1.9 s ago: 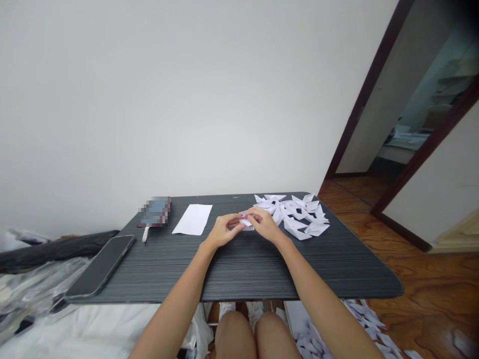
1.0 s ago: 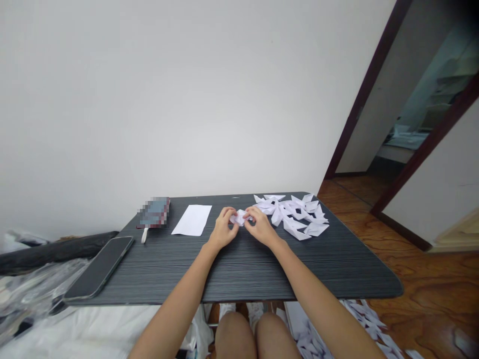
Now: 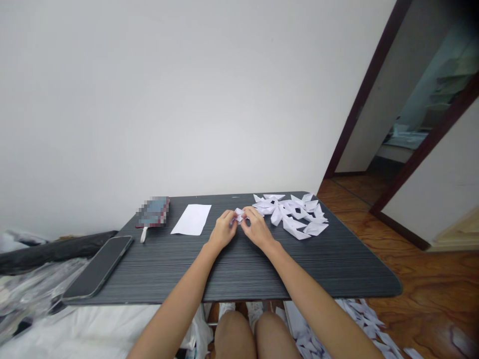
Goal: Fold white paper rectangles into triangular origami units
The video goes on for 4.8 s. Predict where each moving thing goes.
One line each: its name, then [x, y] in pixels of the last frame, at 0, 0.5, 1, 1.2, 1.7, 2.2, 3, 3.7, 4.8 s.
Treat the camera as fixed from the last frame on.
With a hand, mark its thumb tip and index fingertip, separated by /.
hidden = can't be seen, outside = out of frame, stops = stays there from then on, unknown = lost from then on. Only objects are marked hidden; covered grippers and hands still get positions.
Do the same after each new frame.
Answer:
small folded white origami unit: [239, 215] [241, 217] [240, 215] [238, 215] [238, 220] [239, 226] [241, 232] [263, 222] [270, 226]
white paper rectangle: [192, 219] [192, 219] [192, 219] [192, 219] [192, 219] [192, 219] [192, 219] [191, 220] [219, 212]
left hand: [235, 221]/[241, 217] [238, 221]/[241, 217] [237, 219]/[237, 213] [237, 218]/[235, 207] [241, 222]/[240, 222] [234, 218]/[234, 231] [227, 227]/[232, 232] [204, 235]/[195, 228] [225, 210]/[232, 218]
right hand: [246, 220]/[241, 219] [244, 223]/[242, 219] [244, 219]/[244, 218] [244, 217]/[247, 218] [242, 220]/[246, 217] [244, 218]/[244, 228] [254, 230]/[249, 227] [261, 234]/[254, 220] [231, 221]/[225, 210]

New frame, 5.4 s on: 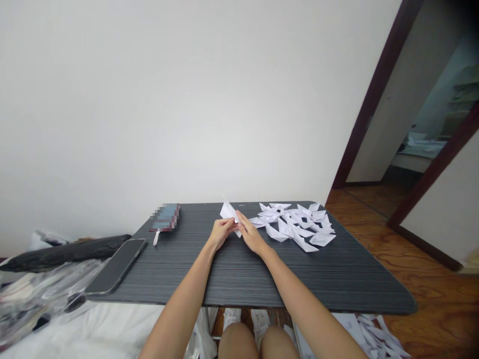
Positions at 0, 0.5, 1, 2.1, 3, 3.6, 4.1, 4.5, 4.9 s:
white paper rectangle: [231, 215] [231, 216] [234, 218] [252, 203] [249, 219] [239, 217] [245, 224] [243, 227] [244, 228]
white paper rectangle: [228, 213] [227, 214] [199, 208] [197, 229] stops
left hand: [234, 219]/[237, 224] [235, 221]/[236, 222] [204, 212]/[205, 215] [226, 213]/[226, 213] [237, 211]/[237, 211] [234, 210]/[235, 211] [246, 217]/[245, 214] [241, 213]/[242, 212] [241, 214]/[243, 212]
right hand: [238, 224]/[236, 211] [238, 225]/[235, 220] [244, 219]/[246, 223] [224, 220]/[220, 227] [257, 215]/[252, 211] [255, 228]/[244, 213] [252, 216]/[250, 217] [252, 218]/[250, 220] [252, 218]/[251, 220]

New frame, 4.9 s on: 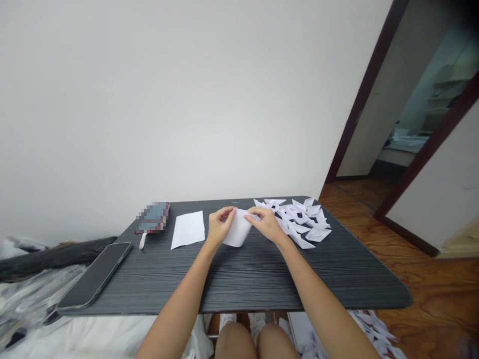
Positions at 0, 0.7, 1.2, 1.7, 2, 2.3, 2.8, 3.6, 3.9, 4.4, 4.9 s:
white paper rectangle: [238, 227] [238, 229] [237, 230] [240, 230] [240, 229] [238, 228] [234, 227] [229, 213] [242, 211] [240, 225] [229, 218]
left hand: [235, 212]/[237, 210] [234, 212]/[236, 211] [232, 211]/[234, 210] [234, 212]/[235, 212] [232, 212]/[234, 211] [231, 212]/[232, 211] [227, 210]/[228, 209] [213, 205]/[214, 205] [225, 209]/[224, 196] [235, 216]/[237, 219] [214, 204]/[216, 206]
right hand: [246, 216]/[245, 219] [246, 216]/[246, 216] [248, 214]/[252, 214] [251, 210]/[250, 212] [247, 217]/[253, 222] [244, 222]/[242, 223] [241, 229]/[240, 228] [245, 218]/[245, 218] [261, 208]/[257, 210] [250, 215]/[245, 220] [255, 212]/[249, 216]

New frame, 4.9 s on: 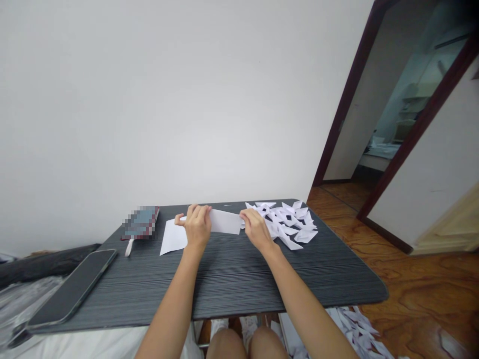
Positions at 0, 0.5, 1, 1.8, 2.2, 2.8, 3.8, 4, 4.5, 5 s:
white paper rectangle: [220, 221] [235, 223] [240, 219] [241, 225] [238, 226] [243, 220] [244, 231] [243, 232] [234, 227] [241, 222]
left hand: [205, 208]/[207, 210] [230, 224]/[234, 222] [230, 217]/[231, 217] [227, 219]/[231, 216] [228, 218]/[230, 218] [232, 221]/[236, 222] [236, 227]/[235, 238] [235, 230]/[237, 233] [225, 215]/[228, 222] [230, 220]/[231, 209]

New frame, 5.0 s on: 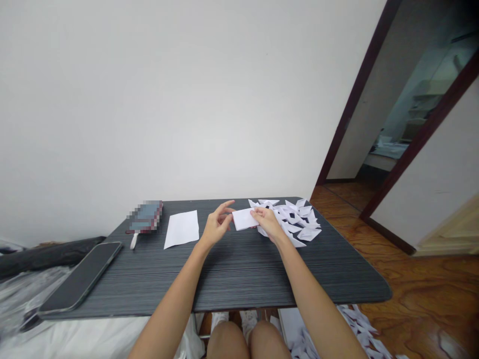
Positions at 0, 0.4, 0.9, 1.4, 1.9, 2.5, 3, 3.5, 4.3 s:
left hand: [234, 216]/[235, 205] [240, 228]/[244, 221] [236, 217]/[238, 219] [236, 218]/[239, 211] [237, 217]/[240, 216] [237, 218]/[238, 218] [239, 217]/[238, 213] [236, 225]/[242, 217] [239, 225]/[232, 238]
right hand: [249, 211]/[249, 215] [250, 212]/[247, 212] [246, 219]/[244, 213] [248, 213]/[248, 214] [247, 215]/[251, 217] [247, 216]/[253, 200] [246, 217]/[250, 200] [247, 217]/[243, 211] [242, 223]/[242, 231]

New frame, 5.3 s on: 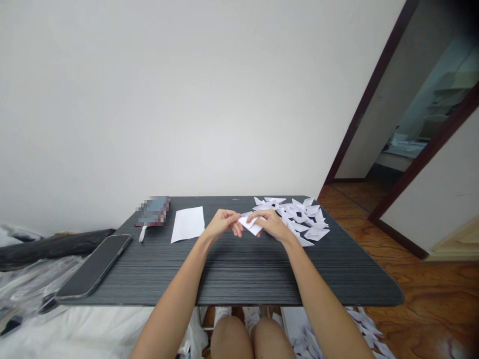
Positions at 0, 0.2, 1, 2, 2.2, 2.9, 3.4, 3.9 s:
white paper rectangle: [251, 223] [251, 224] [251, 221] [247, 220] [246, 219] [235, 229] [238, 234] [238, 240]
left hand: [243, 215]/[243, 226] [244, 217]/[243, 226] [244, 217]/[245, 224] [237, 213]/[242, 208] [238, 213]/[241, 207] [243, 219]/[241, 215] [242, 221]/[240, 218] [241, 248]/[245, 236]
right hand: [252, 221]/[247, 223] [251, 222]/[246, 225] [249, 220]/[247, 217] [251, 212]/[246, 215] [247, 214]/[245, 213] [242, 225]/[243, 217] [241, 230]/[240, 221] [241, 233]/[240, 234]

